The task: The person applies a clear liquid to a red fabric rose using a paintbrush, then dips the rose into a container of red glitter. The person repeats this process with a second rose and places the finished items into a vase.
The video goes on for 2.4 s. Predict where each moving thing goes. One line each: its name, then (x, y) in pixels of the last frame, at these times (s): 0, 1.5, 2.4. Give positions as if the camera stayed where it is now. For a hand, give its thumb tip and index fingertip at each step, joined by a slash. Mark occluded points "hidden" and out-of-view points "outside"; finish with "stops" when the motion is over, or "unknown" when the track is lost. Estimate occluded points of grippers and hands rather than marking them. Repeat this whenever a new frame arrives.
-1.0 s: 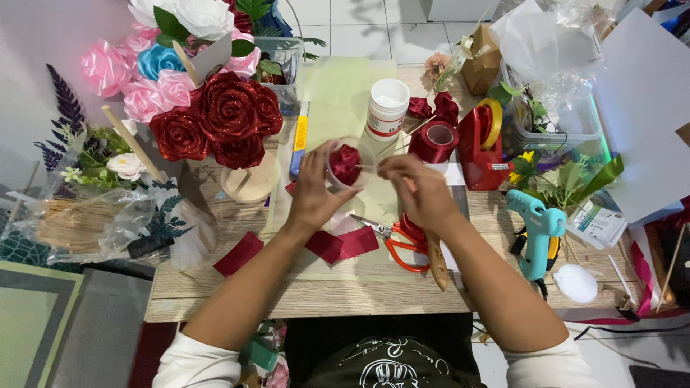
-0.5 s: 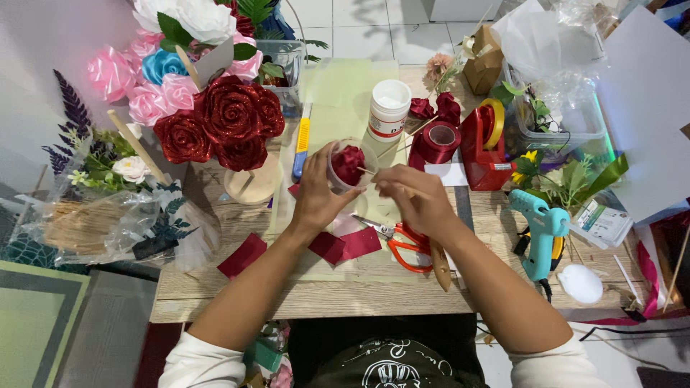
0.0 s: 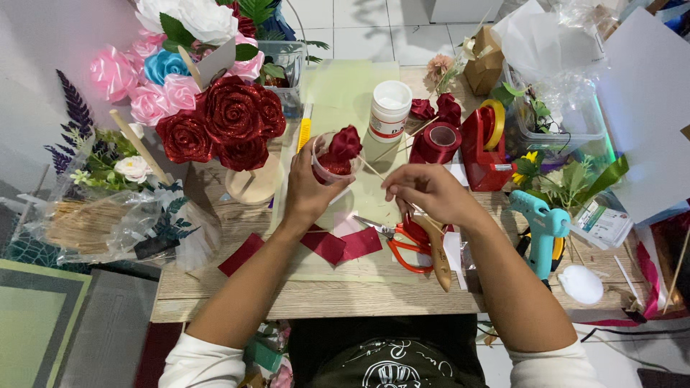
clear plastic cup of red glitter: (335, 163) (350, 174) (352, 177)
red fabric rose on a wooden stick: (345, 144) (378, 162) (385, 166)
left hand: (353, 182)/(320, 138) (371, 203)/(346, 142) (370, 204)/(346, 144)
right hand: (394, 190)/(382, 189) (408, 168)/(403, 158) (409, 167)/(402, 153)

